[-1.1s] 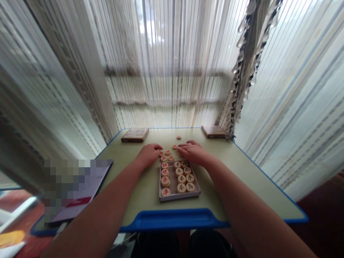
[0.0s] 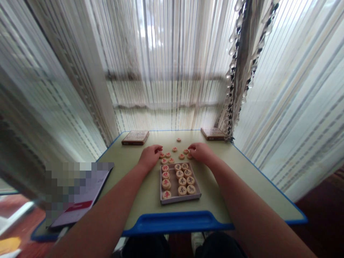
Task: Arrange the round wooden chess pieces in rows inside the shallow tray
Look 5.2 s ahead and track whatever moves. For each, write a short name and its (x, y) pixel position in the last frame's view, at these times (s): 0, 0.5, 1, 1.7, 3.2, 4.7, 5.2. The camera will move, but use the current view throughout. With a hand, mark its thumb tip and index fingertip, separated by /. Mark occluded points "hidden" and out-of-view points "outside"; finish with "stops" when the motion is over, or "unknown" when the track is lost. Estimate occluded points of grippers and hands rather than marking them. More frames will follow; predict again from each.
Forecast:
round wooden chess piece with red character: (190, 156) (190, 155) (182, 155) (164, 192) stops
left hand: (160, 153)/(162, 147) (160, 152)/(163, 149) (163, 150)/(164, 150) (165, 148)/(163, 154) (164, 147)/(163, 154) (165, 147)/(164, 154) (166, 149)/(164, 155)
right hand: (189, 150)/(188, 151) (191, 157)/(188, 154) (183, 157)/(181, 154) (166, 199)/(164, 194) (170, 197)/(163, 196) (165, 185)/(168, 181) (167, 185)/(167, 181)

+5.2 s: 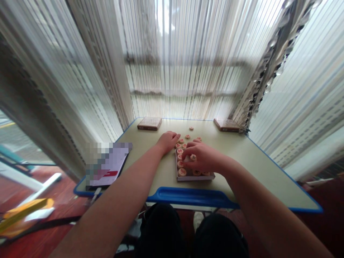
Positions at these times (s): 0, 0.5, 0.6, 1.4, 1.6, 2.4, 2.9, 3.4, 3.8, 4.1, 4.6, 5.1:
round wooden chess piece with red character: (191, 128) (191, 128) (191, 128) (191, 128) (192, 128) (191, 116) (192, 131) (188, 135) (188, 136) (187, 137) (186, 140) (186, 143)
left hand: (180, 135)/(177, 141) (180, 135)/(177, 141) (181, 135)/(178, 141) (175, 134)/(175, 136) (175, 134)/(175, 136) (182, 130)/(182, 125) (189, 135)/(190, 129) (188, 139)/(188, 132) (189, 140)/(188, 135) (188, 140)/(189, 137) (183, 141)/(185, 139) (182, 143)/(184, 142)
right hand: (184, 165)/(183, 162) (183, 163)/(182, 160) (184, 153)/(182, 152) (193, 128)/(189, 125) (193, 129)/(189, 129) (192, 115)/(191, 115) (195, 130)/(193, 130) (191, 136)/(192, 135) (189, 139)/(190, 137) (190, 142)/(189, 138) (190, 144)/(189, 143) (191, 144)/(189, 145)

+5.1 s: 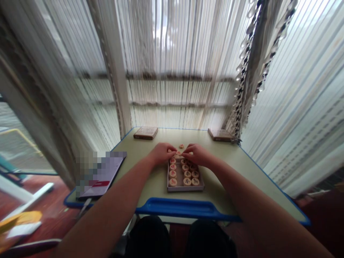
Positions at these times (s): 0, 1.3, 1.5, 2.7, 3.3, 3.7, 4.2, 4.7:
round wooden chess piece with red character: (179, 153) (180, 146) (180, 145) (179, 143) (178, 167) stops
left hand: (175, 152)/(177, 151) (180, 146)/(182, 151) (180, 146)/(181, 150) (175, 140)/(177, 143) (171, 136)/(173, 142) (172, 137)/(174, 143) (169, 134)/(170, 141) (170, 135)/(171, 143)
right hand: (183, 154)/(182, 155) (181, 150)/(180, 144) (180, 150)/(178, 142) (182, 147)/(182, 144) (179, 168)/(178, 166) stops

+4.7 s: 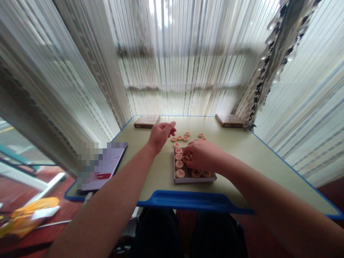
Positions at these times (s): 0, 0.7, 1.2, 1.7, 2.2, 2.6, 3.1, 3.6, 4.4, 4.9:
round wooden chess piece with red character: (174, 139) (174, 139) hidden hidden hidden hidden hidden (173, 140) (175, 136) (181, 135)
left hand: (175, 122)/(176, 131) (176, 124)/(177, 133) (180, 132)/(178, 139) (180, 149)/(181, 148) (179, 150)/(181, 148) (180, 151)/(180, 150) (181, 147)/(179, 144) (176, 139)/(176, 137) (178, 137)/(177, 134) (183, 137)/(186, 133)
right hand: (187, 161)/(186, 159) (187, 157)/(184, 157) (188, 155)/(184, 155) (184, 152)/(184, 152) (187, 149)/(185, 145) (183, 152)/(184, 148) (196, 136)/(194, 136) (196, 137)/(192, 137) (196, 136)/(192, 132) (186, 139)/(182, 135)

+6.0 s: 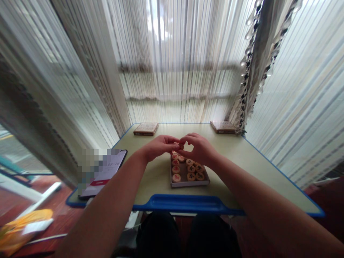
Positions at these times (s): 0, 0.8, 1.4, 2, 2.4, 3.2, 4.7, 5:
round wooden chess piece with red character: (181, 145) (180, 156) stops
round wooden chess piece with red character: (183, 141) (183, 141) (183, 141) (183, 141) (183, 141) (186, 144) (181, 166) (181, 166)
left hand: (181, 148)/(185, 144) (177, 144)/(177, 144) (173, 142)/(172, 142) (176, 146)/(178, 143) (176, 144)/(179, 144) (171, 142)/(176, 144) (170, 143)/(173, 147) (171, 143)/(173, 147)
right hand: (179, 151)/(180, 147) (180, 161)/(180, 154) (181, 160)/(180, 156) (190, 142)/(188, 141) (189, 140)/(186, 139) (189, 145)/(186, 145) (184, 170)/(182, 167) (184, 169)/(183, 168)

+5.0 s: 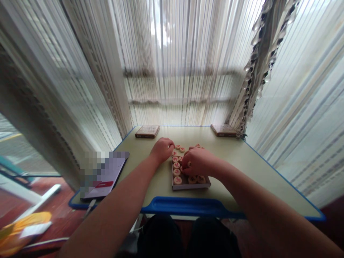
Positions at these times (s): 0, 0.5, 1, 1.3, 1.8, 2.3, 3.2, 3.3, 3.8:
round wooden chess piece with red character: hidden hidden hidden hidden hidden (201, 153) (192, 153) (187, 159) (183, 165)
right hand: (185, 171)/(184, 170) (185, 169)/(184, 169) (184, 164)/(183, 163) (198, 147)/(195, 144) (199, 147)/(198, 144) (201, 153)/(202, 153) (195, 156)/(194, 153) (189, 163)/(188, 160) (186, 168)/(185, 163)

